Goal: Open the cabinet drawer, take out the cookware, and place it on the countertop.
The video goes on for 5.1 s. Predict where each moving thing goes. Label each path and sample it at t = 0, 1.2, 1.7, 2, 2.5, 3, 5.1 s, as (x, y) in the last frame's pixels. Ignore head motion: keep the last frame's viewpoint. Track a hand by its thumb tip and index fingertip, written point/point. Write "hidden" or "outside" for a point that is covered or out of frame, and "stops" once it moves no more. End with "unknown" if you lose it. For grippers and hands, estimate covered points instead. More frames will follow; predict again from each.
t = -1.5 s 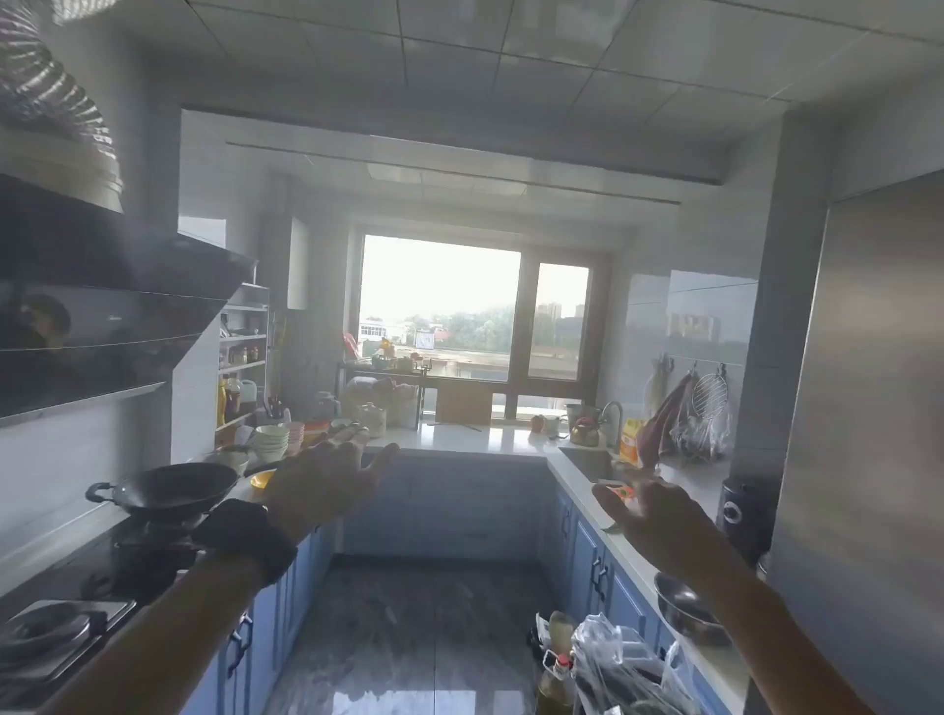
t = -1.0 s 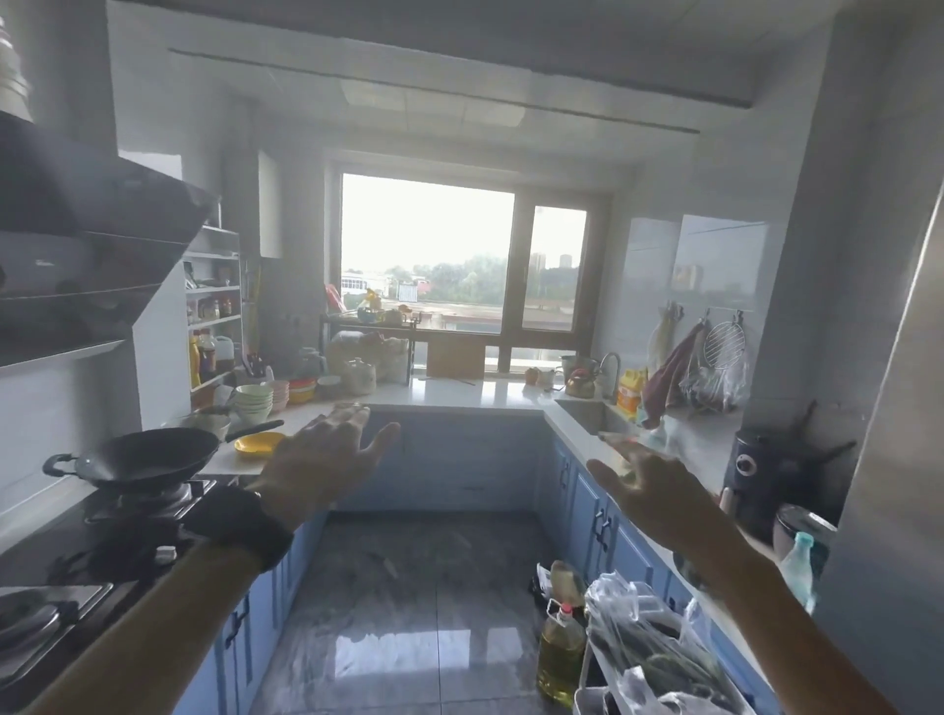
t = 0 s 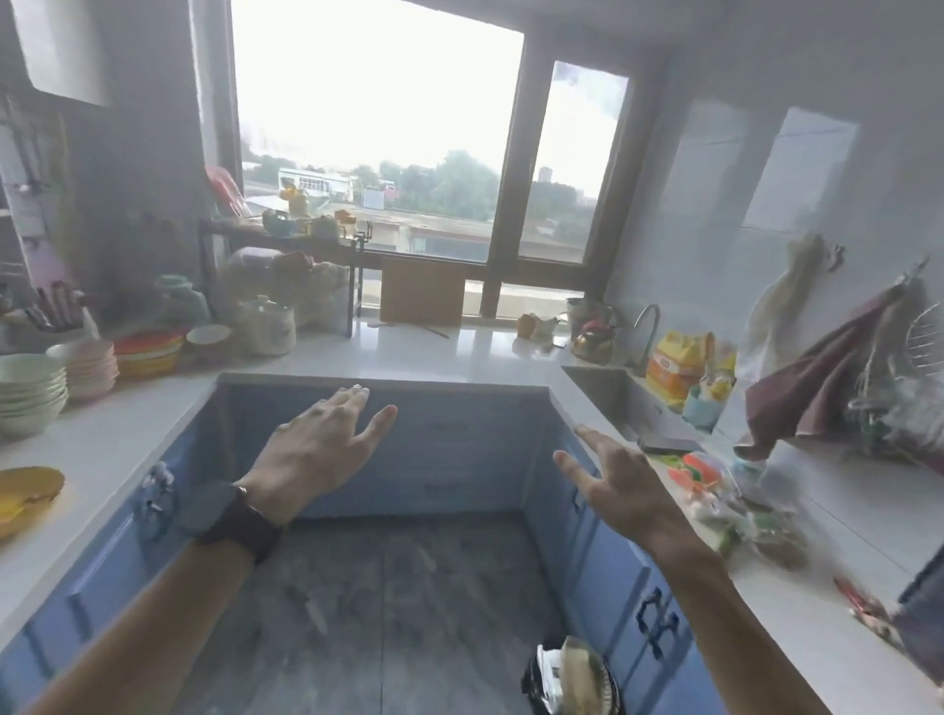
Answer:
blue drawer with wire rack: (440, 425) (440, 425) (449, 424) (451, 431) (455, 453) (459, 472) (469, 499)
steel pot with two handles: hidden hidden hidden hidden (414, 439) (414, 439) (429, 468)
left hand: (395, 405)/(370, 377) (449, 418)/(446, 414) (449, 428)/(445, 429) (450, 437)/(448, 437) (453, 462)/(453, 462) (460, 479)/(457, 483) (402, 424)/(404, 427)
right hand: (554, 452)/(572, 417) (464, 422)/(462, 420) (452, 428)/(453, 435) (454, 438)/(456, 444) (463, 462)/(462, 463) (468, 482)/(467, 482) (460, 457)/(460, 454)

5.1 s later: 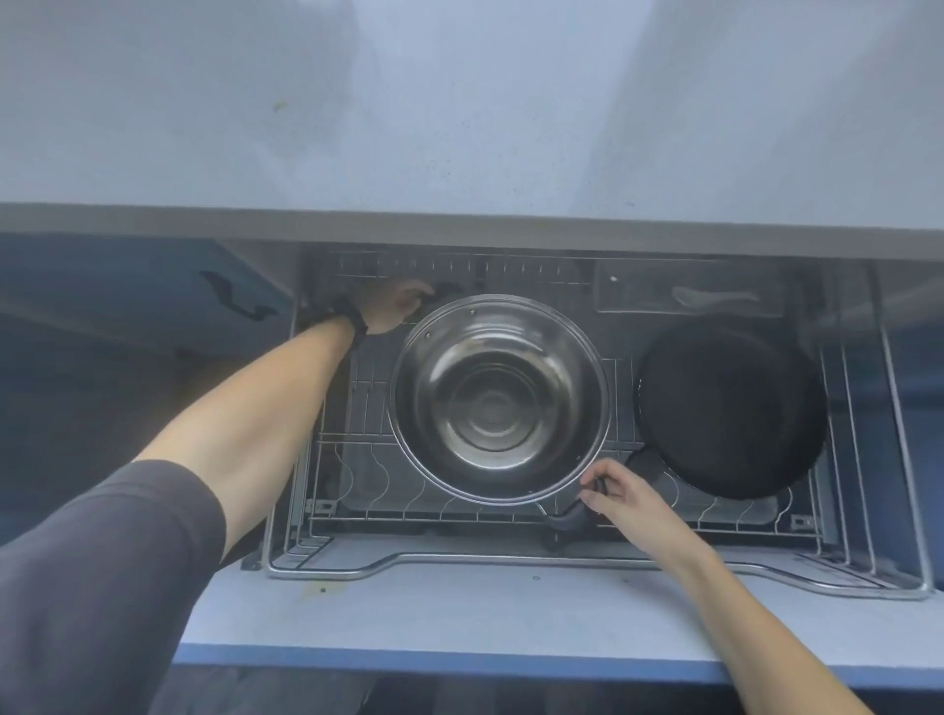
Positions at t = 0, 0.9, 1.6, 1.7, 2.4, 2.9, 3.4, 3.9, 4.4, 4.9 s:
steel pot with two handles: (499, 400) (519, 489) outside outside outside stops
black frying pan: (730, 408) (730, 408) (730, 408) (730, 408) (730, 408) (730, 408) (725, 401) (741, 411) outside outside
left hand: (420, 296)/(431, 290) (298, 474)/(311, 430) outside outside outside (662, 541)/(664, 503) (611, 488)/(638, 472) (574, 477)/(616, 456) outside outside
right hand: (583, 497)/(585, 495) (785, 599)/(813, 588) outside outside outside (838, 489)/(821, 465) (795, 478)/(802, 452) (841, 503)/(837, 462) outside outside

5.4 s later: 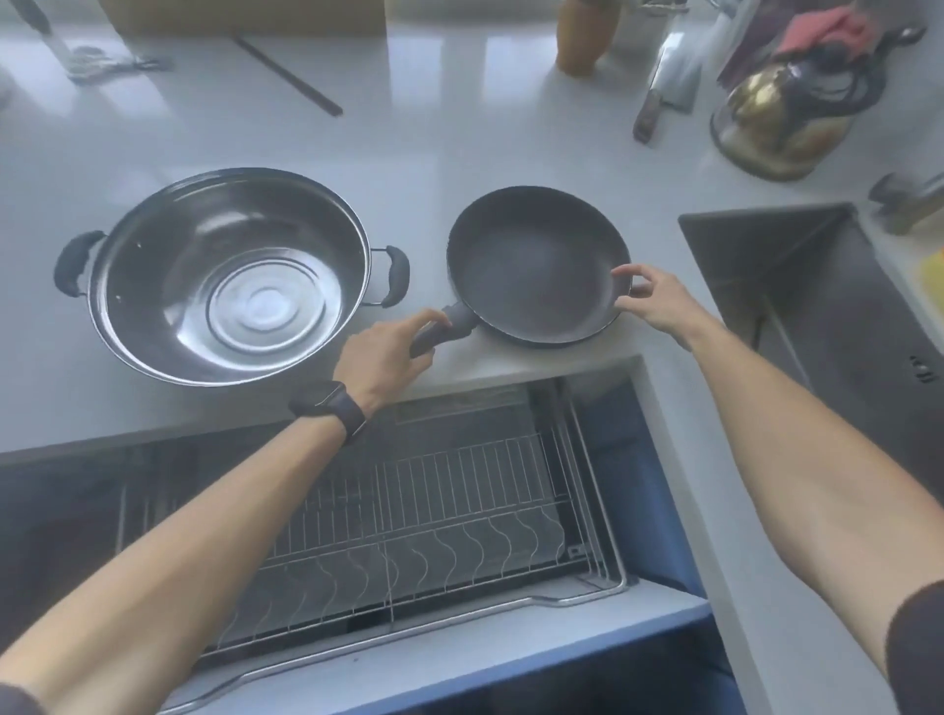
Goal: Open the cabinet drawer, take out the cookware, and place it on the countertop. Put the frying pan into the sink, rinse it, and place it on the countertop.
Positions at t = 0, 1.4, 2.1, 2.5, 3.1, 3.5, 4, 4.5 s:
blue drawer with wire rack: (420, 641) (371, 688) (360, 527) (352, 444) hidden hidden hidden hidden
black frying pan: (538, 265) hidden (542, 282) (542, 282) (542, 282) (542, 282) (527, 278) (790, 264)
left hand: (429, 352)/(444, 323) outside/(381, 681) (367, 554)/(369, 548) (352, 472)/(356, 471) (358, 467)/(371, 447) (433, 367)/(458, 320) (445, 360)/(470, 319) (688, 249)/(730, 231)
right hand: (615, 305)/(606, 277) (412, 711)/(411, 673) (389, 547)/(390, 538) (381, 468)/(381, 463) (399, 460)/(384, 446) (588, 318)/(592, 291) (626, 296)/(617, 273) (881, 339)/(898, 313)

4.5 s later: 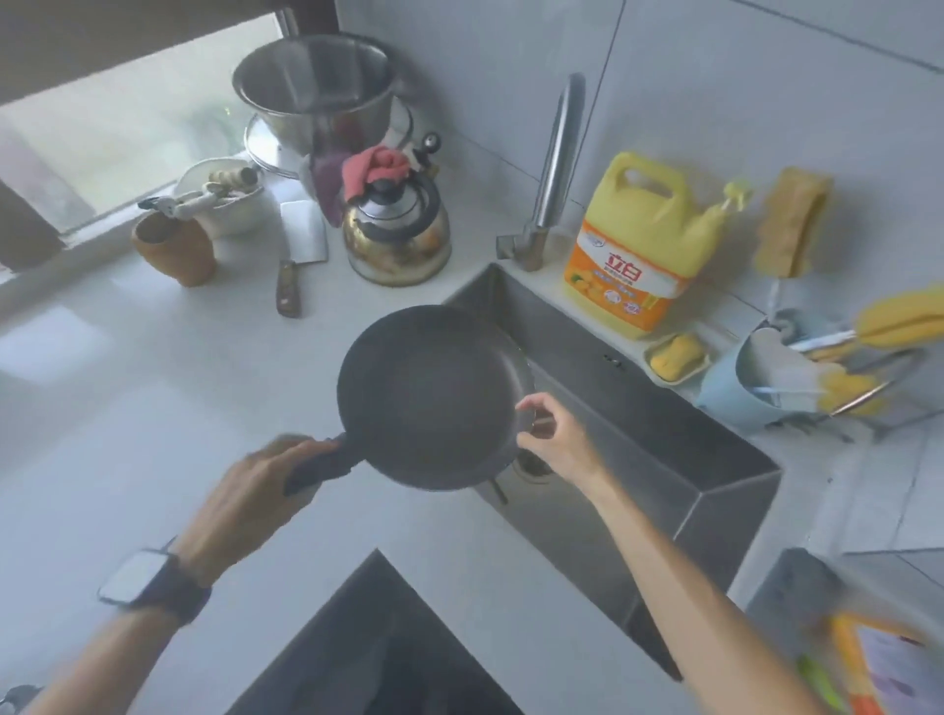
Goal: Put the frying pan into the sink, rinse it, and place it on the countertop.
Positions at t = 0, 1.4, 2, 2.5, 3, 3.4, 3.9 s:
black frying pan: (435, 398) (552, 433) (552, 433) (552, 433) (553, 433) (555, 442) (533, 415)
left hand: (311, 488)/(337, 449) (476, 352)/(468, 331) (520, 239)/(518, 240) (506, 250)/(503, 252) (455, 419)/(469, 410) (469, 415)/(487, 405) (453, 386)/(473, 375)
right hand: (518, 441)/(515, 415) (611, 477)/(626, 476) (619, 474)/(647, 479) (614, 522)/(630, 516) (587, 484)/(594, 471) (586, 489)/(586, 469) (570, 458)/(586, 434)

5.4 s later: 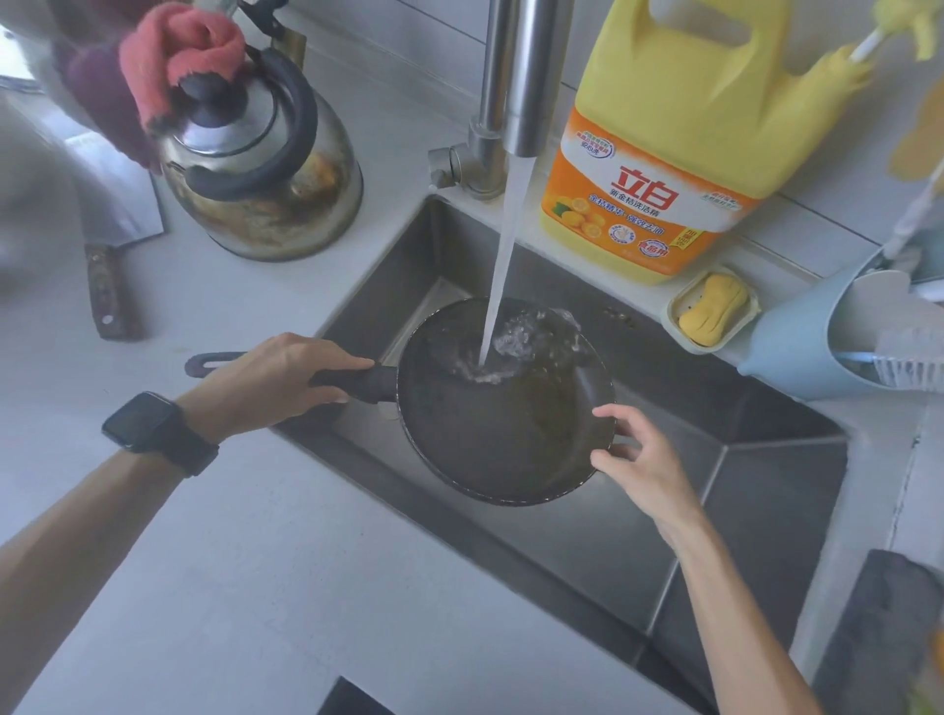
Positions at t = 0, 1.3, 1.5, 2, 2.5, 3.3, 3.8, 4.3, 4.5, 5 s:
black frying pan: (504, 401) (530, 361) (533, 347) (520, 370) (506, 362) (502, 340) (503, 367) (501, 355) (502, 371) (513, 360)
left hand: (347, 392)/(374, 355) (352, 357)/(373, 326) (346, 348)/(375, 317) (366, 372)/(380, 335) (345, 361)/(356, 323) (334, 310)/(370, 272) (341, 379)/(365, 339) (335, 334)/(360, 296) (334, 348)/(360, 308) (345, 376)/(352, 336)
right hand: (594, 457)/(589, 414) (608, 416)/(620, 386) (619, 397)/(626, 367) (601, 385)/(612, 352) (602, 394)/(605, 349) (572, 442)/(613, 340) (603, 423)/(613, 337) (587, 452)/(602, 348) (589, 444)/(601, 356) (610, 444)/(624, 332)

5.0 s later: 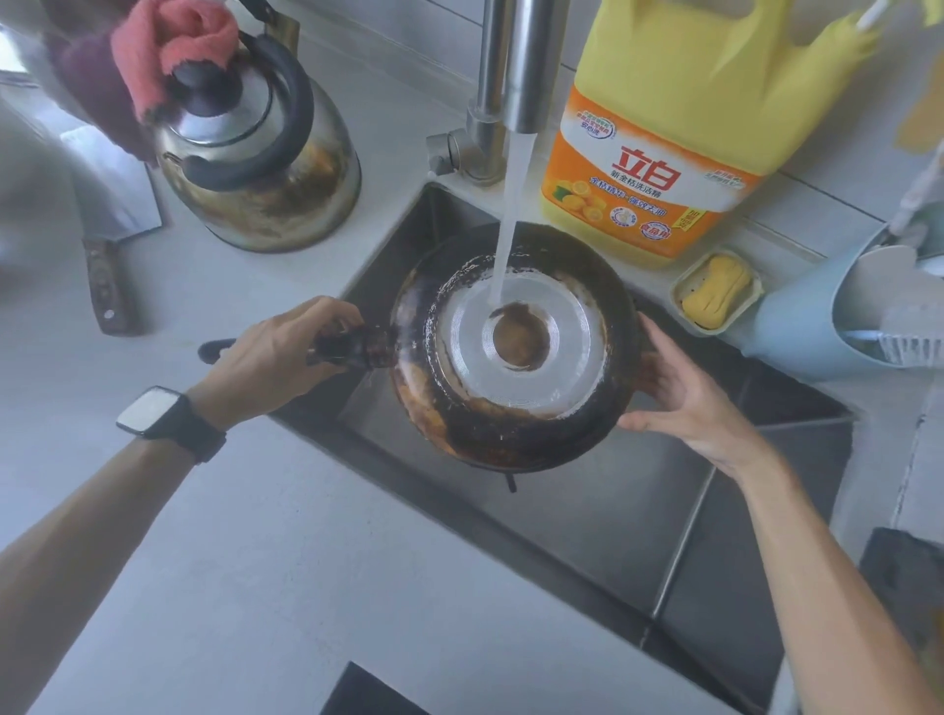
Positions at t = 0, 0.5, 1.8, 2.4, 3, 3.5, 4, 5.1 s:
black frying pan: (516, 346) (514, 354) (523, 373) (535, 394) (515, 394) (535, 388) (525, 370) (564, 411)
left hand: (349, 366)/(355, 325) (340, 339)/(364, 294) (379, 379)/(385, 356) (392, 384)/(408, 359) (368, 371)/(380, 338) (385, 395)/(402, 355) (368, 371)/(385, 331) (442, 388)/(450, 364)
right hand: (615, 428)/(628, 315) (613, 435)/(617, 343) (625, 383)/(636, 361) (626, 421)/(629, 372) (608, 419)/(603, 382) (645, 389)/(630, 365) (621, 407)/(611, 374) (655, 434)/(637, 414)

